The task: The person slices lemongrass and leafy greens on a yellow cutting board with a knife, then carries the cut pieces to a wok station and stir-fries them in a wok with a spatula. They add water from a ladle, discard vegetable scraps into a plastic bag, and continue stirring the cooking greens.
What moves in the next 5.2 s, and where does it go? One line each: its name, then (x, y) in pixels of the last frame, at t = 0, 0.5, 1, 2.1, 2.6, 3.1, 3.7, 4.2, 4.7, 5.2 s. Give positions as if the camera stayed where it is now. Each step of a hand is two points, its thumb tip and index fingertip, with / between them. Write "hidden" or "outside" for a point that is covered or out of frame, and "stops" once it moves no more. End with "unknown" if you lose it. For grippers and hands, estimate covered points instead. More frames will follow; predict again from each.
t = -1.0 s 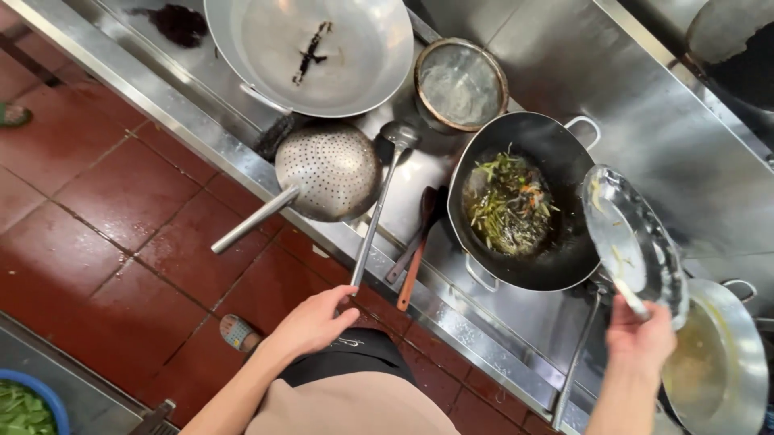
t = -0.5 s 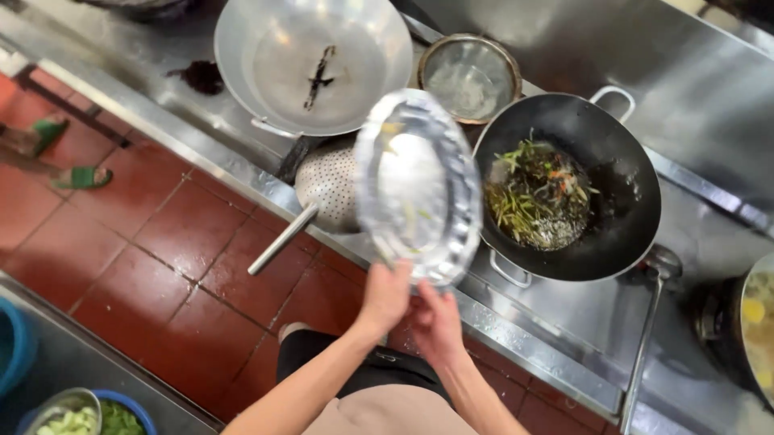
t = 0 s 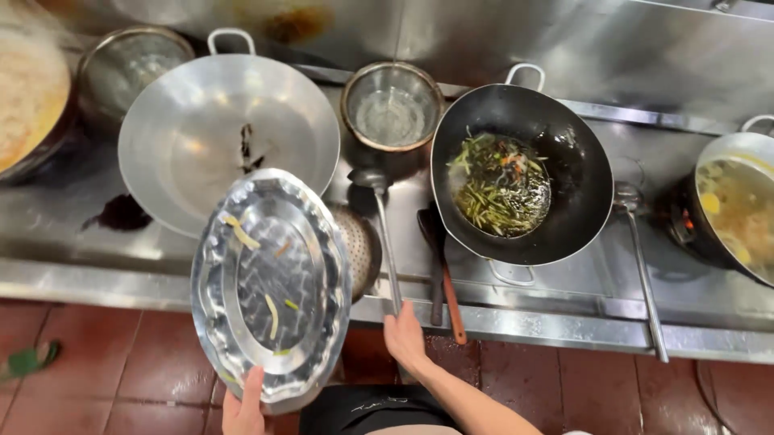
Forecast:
oval metal platter: (272, 288) (288, 247) (322, 219) (512, 201) (480, 208) (361, 246) (412, 183) (474, 203) (444, 223) (399, 235)
long-handled steel ladle: (383, 230) (413, 128) (423, 140) (632, 256) (539, 141) (421, 136) (495, 145) (559, 260) (555, 159) (430, 114)
left hand: (259, 370)/(256, 350) (250, 312)/(257, 291) (285, 254)/(297, 247) (498, 189)/(507, 190) (450, 206)/(460, 205) (325, 285)/(333, 273) (369, 202)/(381, 195) (449, 199)/(459, 198) (414, 224)/(425, 222) (345, 253)/(361, 248)
right hand: (393, 318)/(402, 309) (420, 191)/(432, 167) (457, 156)/(443, 158) (675, 376)/(671, 324) (553, 235)/(563, 195) (438, 162)/(436, 162) (549, 179)/(537, 186) (603, 343)/(591, 315) (559, 296)/(583, 256) (445, 148)/(445, 141)

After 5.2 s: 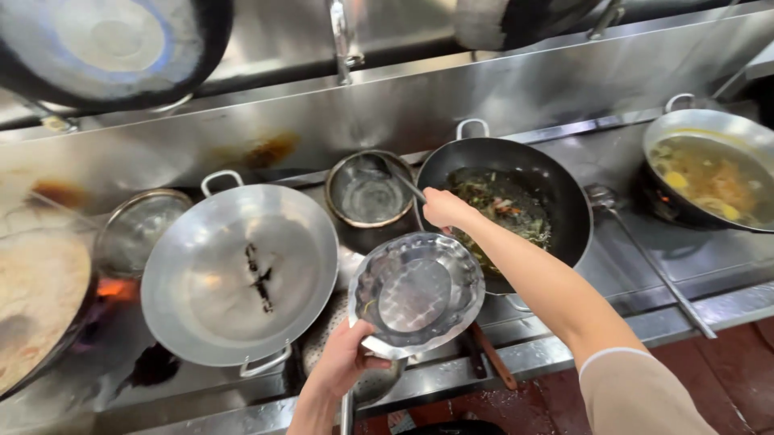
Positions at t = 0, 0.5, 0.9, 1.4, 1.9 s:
oval metal platter: (416, 294) (371, 262) (434, 220) (501, 233) (466, 218)
long-handled steel ladle: (406, 182) (411, 195) (491, 214) (597, 273) (603, 233)
left hand: (374, 327)/(386, 318) (344, 295)/(352, 283) (399, 238)/(410, 231) (484, 233)/(494, 231) (459, 240)/(443, 202)
right hand: (429, 206)/(427, 200) (447, 199)/(437, 207) (551, 232)/(526, 236) (677, 336)/(647, 312) (631, 371)/(648, 327)

